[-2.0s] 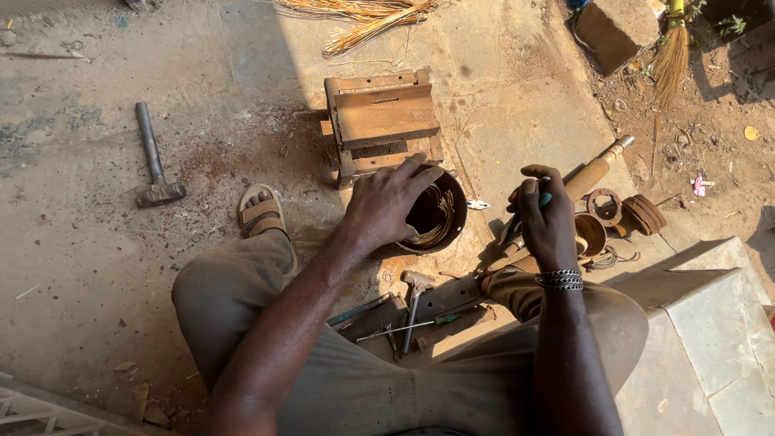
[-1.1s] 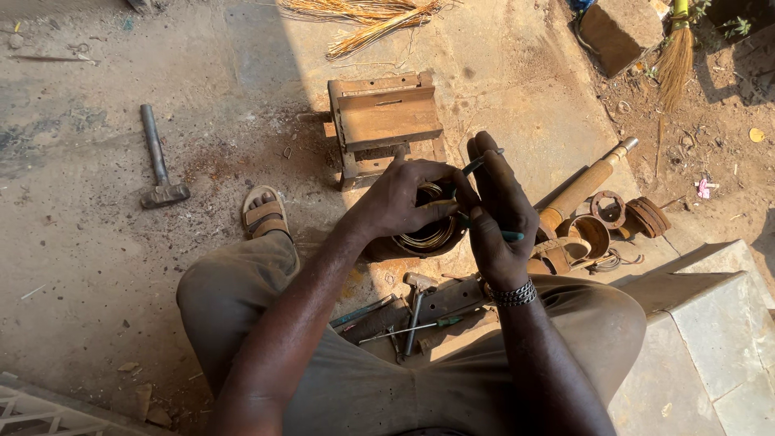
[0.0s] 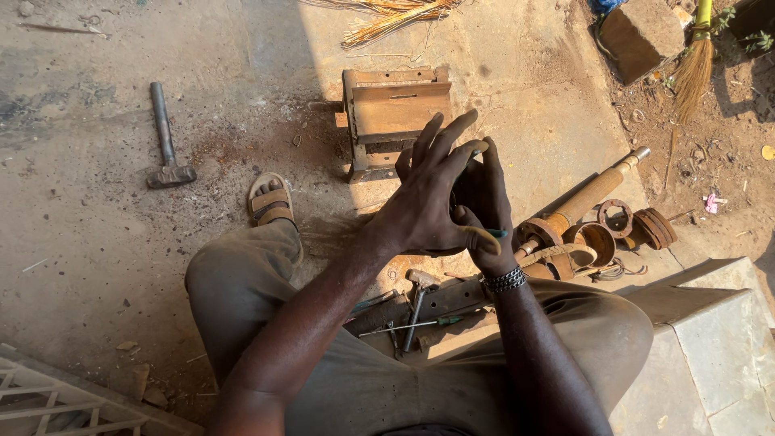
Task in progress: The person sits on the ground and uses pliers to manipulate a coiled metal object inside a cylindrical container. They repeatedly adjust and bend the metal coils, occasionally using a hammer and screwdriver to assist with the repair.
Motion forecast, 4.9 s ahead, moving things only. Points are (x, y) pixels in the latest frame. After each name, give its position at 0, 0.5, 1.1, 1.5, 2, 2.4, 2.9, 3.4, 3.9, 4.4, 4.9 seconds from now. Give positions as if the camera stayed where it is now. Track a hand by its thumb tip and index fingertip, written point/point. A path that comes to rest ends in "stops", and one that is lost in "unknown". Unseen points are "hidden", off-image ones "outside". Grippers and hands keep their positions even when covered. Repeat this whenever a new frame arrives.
teal-handled cutting pliers: (482, 212) (487, 221) (492, 230) (475, 204) (501, 206) (535, 230) (544, 221) (488, 218) (457, 210) (470, 210) (508, 213)
left hand: (490, 254)/(477, 147) (510, 224)/(505, 181) (416, 213)/(424, 159) (400, 199)/(398, 166) (422, 239)/(458, 169) (424, 243)/(454, 167) (439, 226)/(455, 176) (480, 203)/(486, 182) (455, 171)/(442, 140) (490, 263)/(471, 155) (493, 235)/(494, 160)
right hand: (459, 208)/(487, 142) (470, 187)/(465, 179) (435, 226)/(470, 173) (460, 201)/(470, 188) (461, 207)/(480, 187) (533, 185)/(527, 198) (584, 187)/(604, 202) (485, 227)/(514, 178) (468, 237)/(513, 195) (442, 211)/(482, 152) (496, 200)/(496, 186)

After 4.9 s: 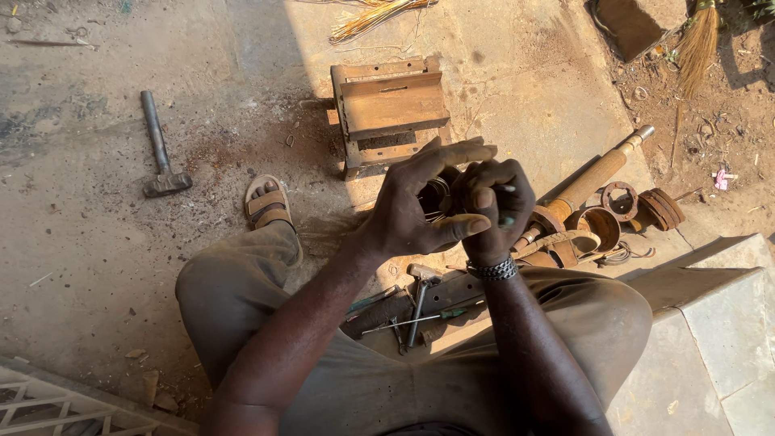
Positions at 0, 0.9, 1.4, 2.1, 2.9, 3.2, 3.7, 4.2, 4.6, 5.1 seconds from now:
teal-handled cutting pliers: (499, 206) (484, 225) (455, 204) (459, 195) (459, 198) (453, 203) (463, 200) (532, 217) (550, 212) (487, 207)
left hand: (482, 230)/(480, 152) (400, 188)/(404, 157) (401, 192)/(404, 157) (399, 189)/(399, 157) (400, 193)/(390, 161) (412, 204)/(397, 154) (408, 229)/(441, 155) (422, 232)/(443, 155) (420, 228)/(432, 155) (464, 202)/(469, 175)
right hand: (485, 193)/(486, 178) (422, 219)/(463, 166) (424, 222)/(450, 166) (439, 192)/(455, 166) (434, 200)/(455, 166) (430, 200)/(453, 174) (432, 208)/(454, 172) (524, 173)/(529, 174) (569, 164)/(601, 175) (488, 211)/(517, 160)

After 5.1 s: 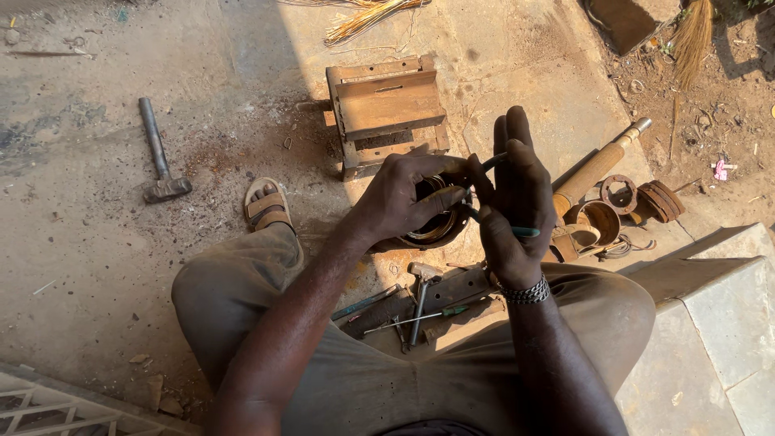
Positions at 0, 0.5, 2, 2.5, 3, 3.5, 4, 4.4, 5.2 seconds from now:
teal-handled cutting pliers: (482, 201) (454, 200) (473, 206) (481, 218) (451, 192) (530, 187) (528, 208) (538, 205) (454, 199)
left hand: (460, 197)/(464, 170) (442, 175)/(438, 151) (396, 217)/(426, 149) (394, 185)/(412, 155) (406, 193)/(407, 151) (410, 222)/(441, 153) (419, 215)/(437, 148) (409, 216)/(434, 157) (444, 185)/(449, 163)
right hand: (483, 204)/(510, 153) (453, 213)/(473, 175) (442, 208)/(462, 157) (426, 208)/(452, 157) (434, 190)/(449, 165) (507, 166)/(520, 155) (536, 159)/(530, 157) (598, 158)/(607, 180) (452, 214)/(464, 165)

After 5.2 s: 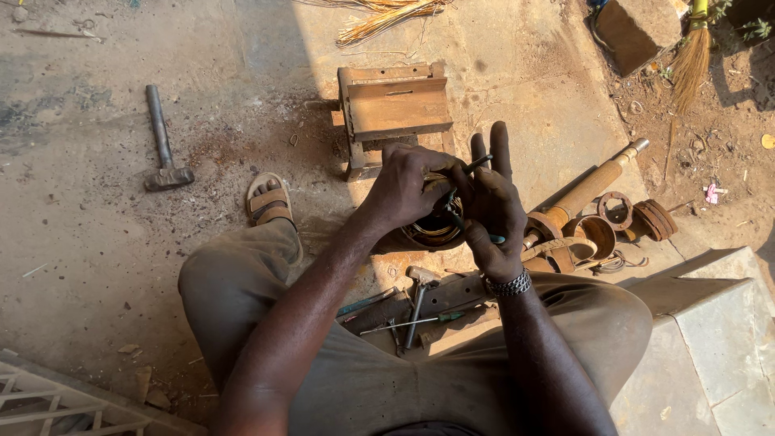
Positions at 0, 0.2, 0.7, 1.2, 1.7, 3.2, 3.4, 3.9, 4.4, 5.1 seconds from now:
teal-handled cutting pliers: (464, 203) (460, 202) (457, 201) (455, 201) (500, 218) (463, 209) (465, 212) (480, 206) (525, 210) (458, 198)
left hand: (453, 190)/(459, 169) (449, 189)/(456, 171) (442, 186)/(446, 177) (421, 183)/(416, 130) (411, 210)/(447, 148) (414, 202)/(412, 155) (416, 205)/(412, 152) (430, 216)/(428, 153) (421, 208)/(423, 156) (427, 206)/(427, 152)
right hand: (464, 218)/(480, 171) (465, 221)/(480, 170) (456, 214)/(497, 135) (484, 174)/(459, 162) (469, 208)/(482, 175) (426, 221)/(466, 165) (430, 213)/(462, 165) (452, 201)/(471, 164) (569, 166)/(575, 186) (471, 212)/(480, 154)

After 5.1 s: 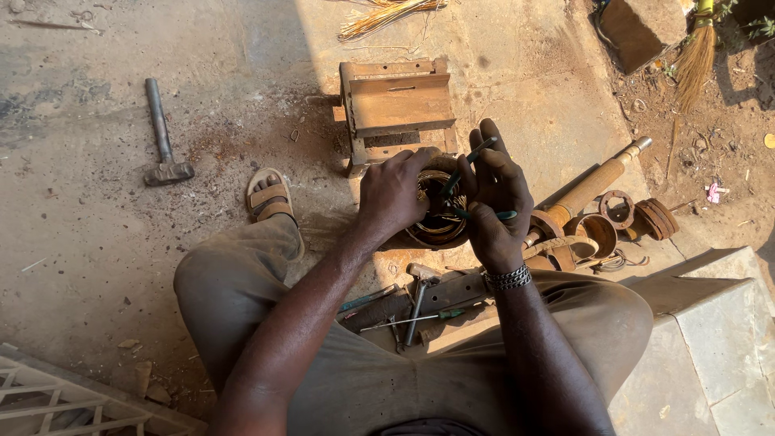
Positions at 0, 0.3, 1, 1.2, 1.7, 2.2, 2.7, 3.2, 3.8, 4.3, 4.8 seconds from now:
teal-handled cutting pliers: (461, 196) (459, 198) (561, 218) (480, 213) (465, 208) (495, 223) (490, 183) (532, 218) (543, 222) (505, 212) (466, 207)
left hand: (429, 204)/(429, 150) (426, 203)/(431, 150) (427, 218)/(429, 152) (416, 214)/(438, 149) (419, 204)/(432, 149) (423, 209)/(431, 148) (414, 191)/(428, 152) (459, 197)/(456, 145) (422, 217)/(472, 155) (421, 179)/(447, 135) (471, 196)/(477, 169)
right hand: (474, 210)/(485, 153) (470, 195)/(486, 149) (492, 198)/(512, 174) (439, 228)/(461, 167) (429, 222)/(457, 165) (451, 192)/(461, 144) (460, 197)/(477, 168) (526, 180)/(548, 156) (564, 208)/(594, 196) (537, 230)/(552, 178) (472, 230)/(496, 174)

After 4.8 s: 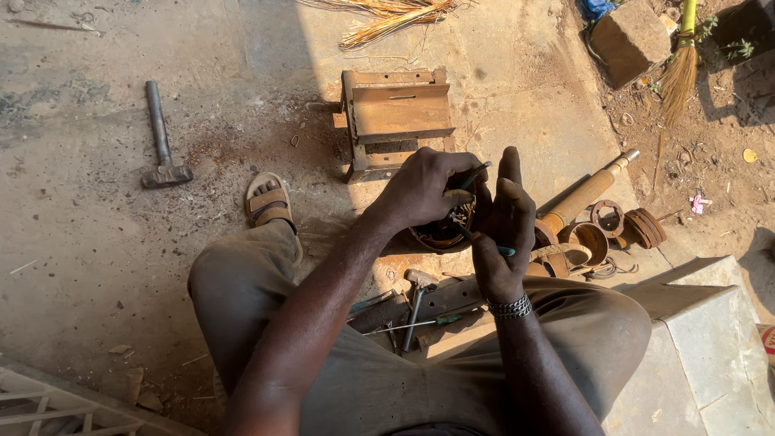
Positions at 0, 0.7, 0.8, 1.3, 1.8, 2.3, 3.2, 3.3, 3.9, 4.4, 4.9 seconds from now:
teal-handled cutting pliers: (470, 212) (461, 213) (461, 213) (484, 214) (510, 215) (511, 235) (462, 211) (472, 212) (488, 209) (487, 212) (505, 224)
left hand: (474, 202)/(479, 176) (473, 194)/(471, 161) (469, 192)/(469, 166) (499, 245)/(478, 153) (426, 235)/(458, 153) (421, 196)/(430, 155) (419, 215)/(414, 167) (423, 228)/(415, 168) (426, 189)/(411, 169) (434, 167)/(415, 154) (490, 202)/(480, 176)
right hand: (476, 234)/(502, 180) (469, 241)/(493, 195) (468, 239)/(496, 188) (450, 196)/(465, 173) (474, 207)/(498, 175) (434, 221)/(466, 160) (432, 226)/(451, 172) (438, 225)/(451, 167) (460, 191)/(453, 180) (467, 179)/(456, 175) (483, 213)/(485, 201)

